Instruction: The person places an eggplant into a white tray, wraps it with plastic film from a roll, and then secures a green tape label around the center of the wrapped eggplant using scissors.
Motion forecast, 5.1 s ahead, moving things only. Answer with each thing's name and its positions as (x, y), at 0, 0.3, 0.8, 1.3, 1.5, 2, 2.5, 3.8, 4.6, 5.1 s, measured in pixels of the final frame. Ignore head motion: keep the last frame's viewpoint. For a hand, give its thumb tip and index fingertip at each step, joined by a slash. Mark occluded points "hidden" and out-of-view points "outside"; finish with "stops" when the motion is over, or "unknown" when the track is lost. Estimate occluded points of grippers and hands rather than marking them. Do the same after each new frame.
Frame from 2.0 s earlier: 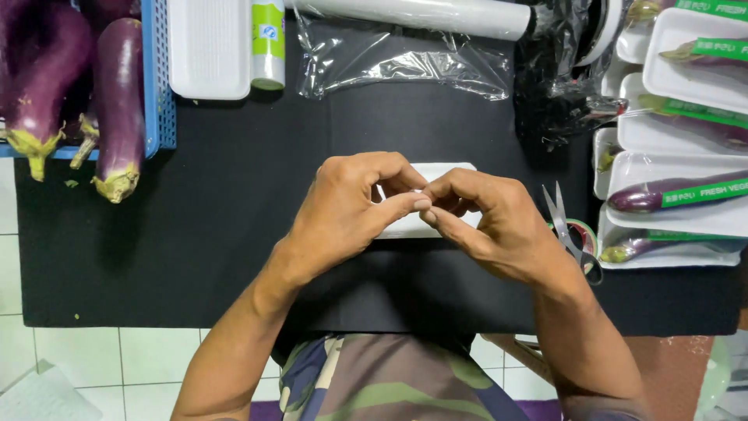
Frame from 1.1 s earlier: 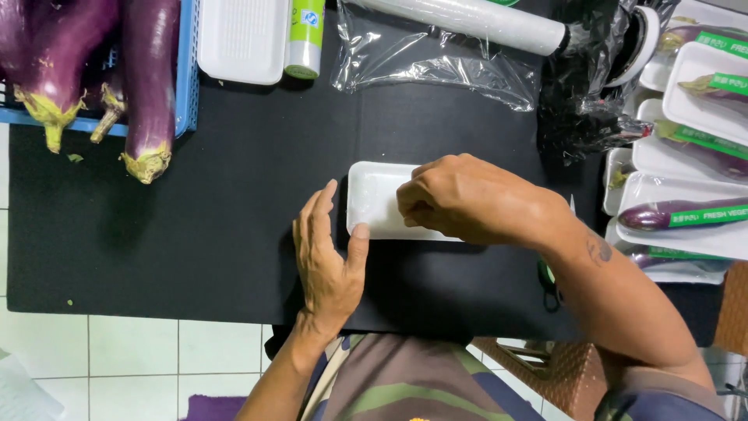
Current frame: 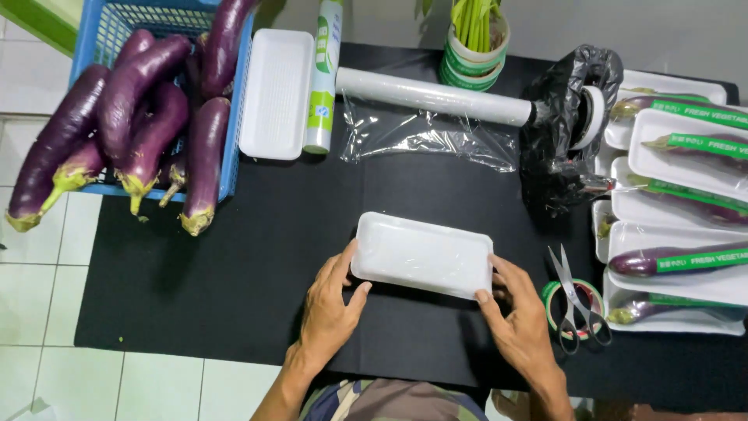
film-wrapped white tray with eggplant: (422, 255) (432, 271) (442, 189) (442, 223) (432, 221) (445, 220) (447, 212) stops
roll of green printed tape: (572, 309) (572, 309) (572, 309) (572, 309) (572, 309) (572, 309) (572, 309) (499, 211) (470, 189) (451, 171)
black-handled scissors: (573, 301) (573, 301) (573, 301) (573, 301) (573, 301) (573, 301) (567, 290) hidden (553, 252) (553, 252)
left hand: (365, 286)/(353, 242) (367, 250)/(350, 260) (379, 240)/(364, 217) (406, 266)/(398, 193) (414, 262)/(398, 187) (411, 264)/(389, 190) (460, 288)/(462, 272) (492, 212)/(506, 208) (499, 204)/(513, 200) (483, 192)/(489, 173)
right hand: (482, 293)/(491, 259) (519, 263)/(510, 280) (486, 243)/(485, 238) (493, 235)/(504, 219) (449, 223)/(465, 189) (465, 248)/(475, 220) (564, 301)/(572, 298) (514, 165)/(511, 142) (540, 184)/(547, 163) (500, 187)/(503, 181)

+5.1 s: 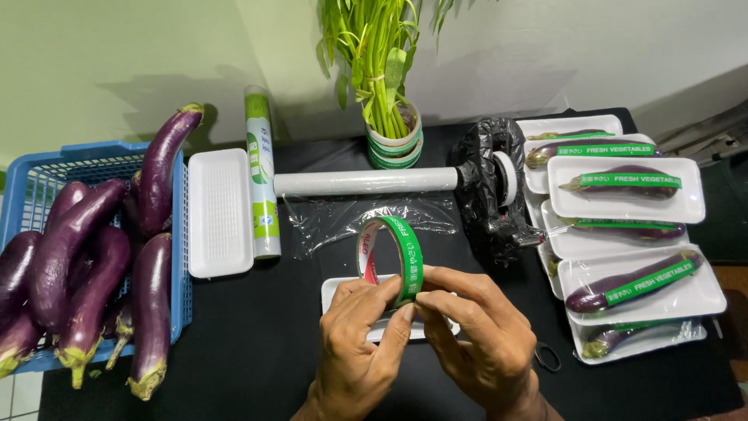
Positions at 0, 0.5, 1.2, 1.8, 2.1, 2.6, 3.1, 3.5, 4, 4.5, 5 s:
roll of green printed tape: (390, 260) (398, 307) (379, 340) (376, 342) (372, 340) (372, 337) (365, 337) (373, 340) (384, 340) (375, 356) (383, 356)
left hand: (409, 306)/(411, 283) (410, 305)/(392, 319) (374, 309)/(399, 308) (369, 312)/(395, 311) (364, 310)/(390, 309) (365, 306)/(391, 305) (355, 309)/(380, 312) (354, 311)/(384, 312) (385, 309)/(403, 312) (375, 332)/(397, 323) (384, 335)/(402, 325)
right hand: (419, 305)/(421, 297) (411, 319)/(415, 286) (378, 381)/(407, 343) (376, 384)/(399, 342) (371, 383)/(401, 337) (373, 379)/(398, 334) (374, 381)/(398, 337) (388, 385)/(409, 338) (406, 361)/(414, 360) (403, 373)/(399, 362) (415, 362)/(412, 359)

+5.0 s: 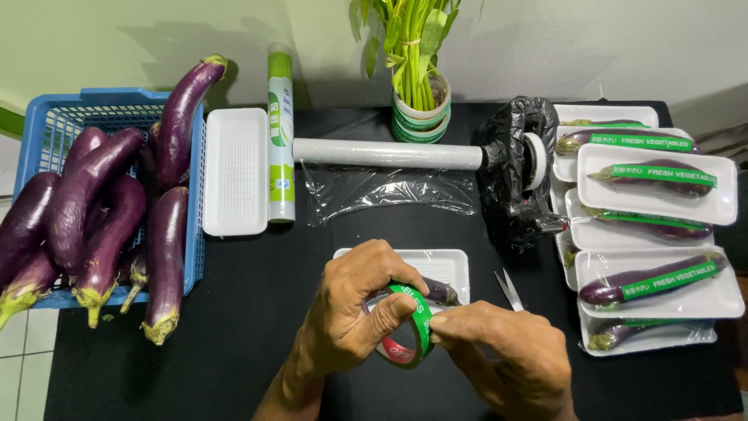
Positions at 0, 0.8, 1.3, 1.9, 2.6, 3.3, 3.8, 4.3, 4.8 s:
roll of green printed tape: (404, 324) (397, 346) outside (406, 409) (403, 402) (408, 407) (409, 402) stops
left hand: (411, 301)/(425, 295) (394, 323)/(411, 313) outside/(412, 392) (421, 395)/(425, 379) (410, 385)/(419, 368) (413, 391)/(419, 374) (414, 387)/(420, 370) (413, 380)/(419, 367) (413, 374)/(420, 366)
right hand: (435, 334)/(433, 329) (417, 382)/(427, 348) outside (442, 407)/(451, 420) outside/(430, 410) outside (427, 404)/(431, 414) outside/(435, 403) outside

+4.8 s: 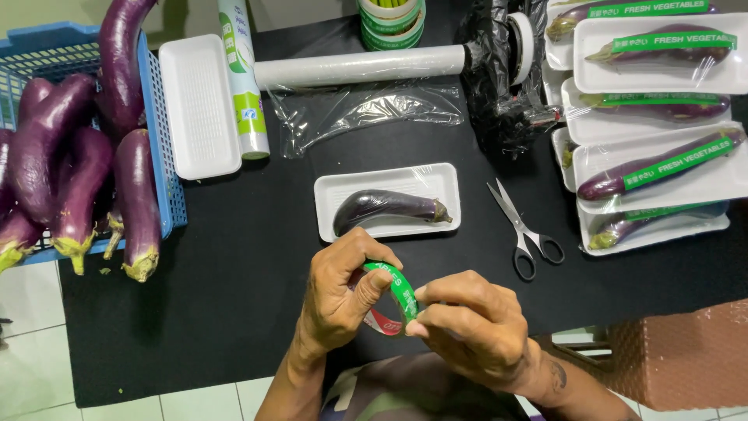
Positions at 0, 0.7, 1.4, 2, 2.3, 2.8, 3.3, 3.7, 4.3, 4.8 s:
roll of green printed tape: (388, 298) (400, 314) (399, 309) (398, 306) (401, 302) (404, 287) (406, 292) (410, 287) (406, 269) (397, 264)
left hand: (387, 273)/(400, 271) (415, 277)/(418, 287) (416, 258)/(421, 281) (413, 249)/(420, 275) (414, 250)/(416, 277) (408, 274)/(422, 222) (415, 332)/(428, 252) (421, 331)/(425, 244) (416, 309)/(407, 227) (408, 289)/(400, 232)
right hand: (411, 326)/(424, 320) (443, 319)/(428, 316) (445, 284)/(434, 297) (425, 296)/(426, 295) (436, 280)/(450, 295) (443, 281)/(453, 285) (439, 271)/(464, 273) (467, 250)/(467, 241) (477, 237)/(488, 226) (503, 215)/(498, 224)

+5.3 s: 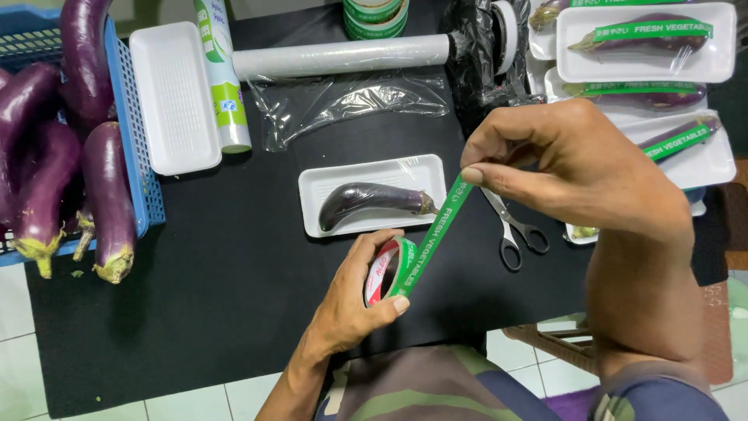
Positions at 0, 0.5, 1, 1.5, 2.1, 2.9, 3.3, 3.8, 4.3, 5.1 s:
roll of green printed tape: (390, 272) (409, 307) (417, 309) (414, 307) (409, 301) (376, 299) (393, 302) (403, 295) (398, 292) (434, 264)
black-handled scissors: (507, 219) (507, 219) (507, 219) (507, 219) (507, 219) (531, 251) (484, 300) (482, 294) (488, 300) (530, 233)
green tape label strip: hidden hidden hidden hidden hidden hidden hidden hidden (406, 232) (383, 202)
left hand: (405, 302)/(402, 235) (427, 333)/(419, 258) (430, 328)/(428, 254) (427, 330)/(434, 251) (421, 321)/(413, 239) (411, 317)/(383, 233) (426, 331)/(408, 243) (437, 327)/(416, 240) (429, 320)/(400, 230) (418, 303)/(365, 214)
right hand: (465, 174)/(473, 180) (452, 167)/(452, 173) (431, 169)/(434, 176) (429, 182)/(436, 186) (449, 167)/(438, 145) (545, 288)/(539, 253) (508, 339)/(482, 295) (507, 334)/(481, 294) (520, 341)/(493, 286) (431, 311)/(430, 303)

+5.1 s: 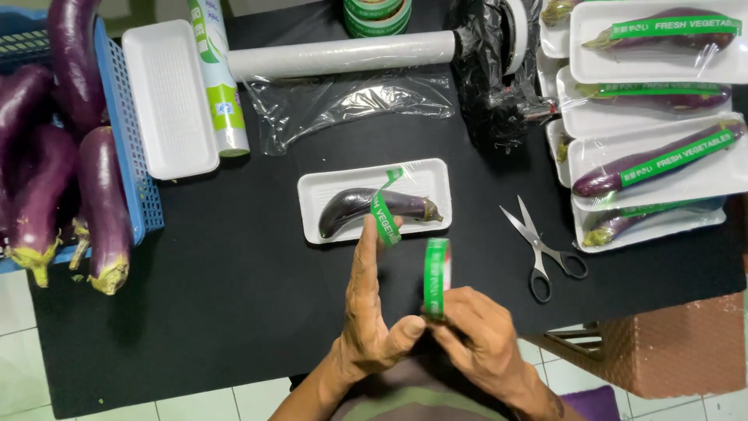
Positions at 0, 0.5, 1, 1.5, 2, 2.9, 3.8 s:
roll of green printed tape: (437, 278) (483, 262) stops
green tape label strip: (385, 213) (397, 216) (426, 242) (443, 287) (406, 243) (374, 206) (379, 205)
left hand: (420, 321)/(366, 224) (357, 334)/(367, 222) (423, 316)/(394, 268) (406, 250)/(443, 253) (354, 243)/(357, 233) (330, 210)/(330, 209) (336, 202)/(326, 194)
right hand: (434, 322)/(433, 313) (423, 272)/(425, 224) (462, 251)/(464, 267) (469, 299)/(469, 310) (462, 245)/(471, 264) (418, 194)/(428, 207) (420, 203)/(439, 216)

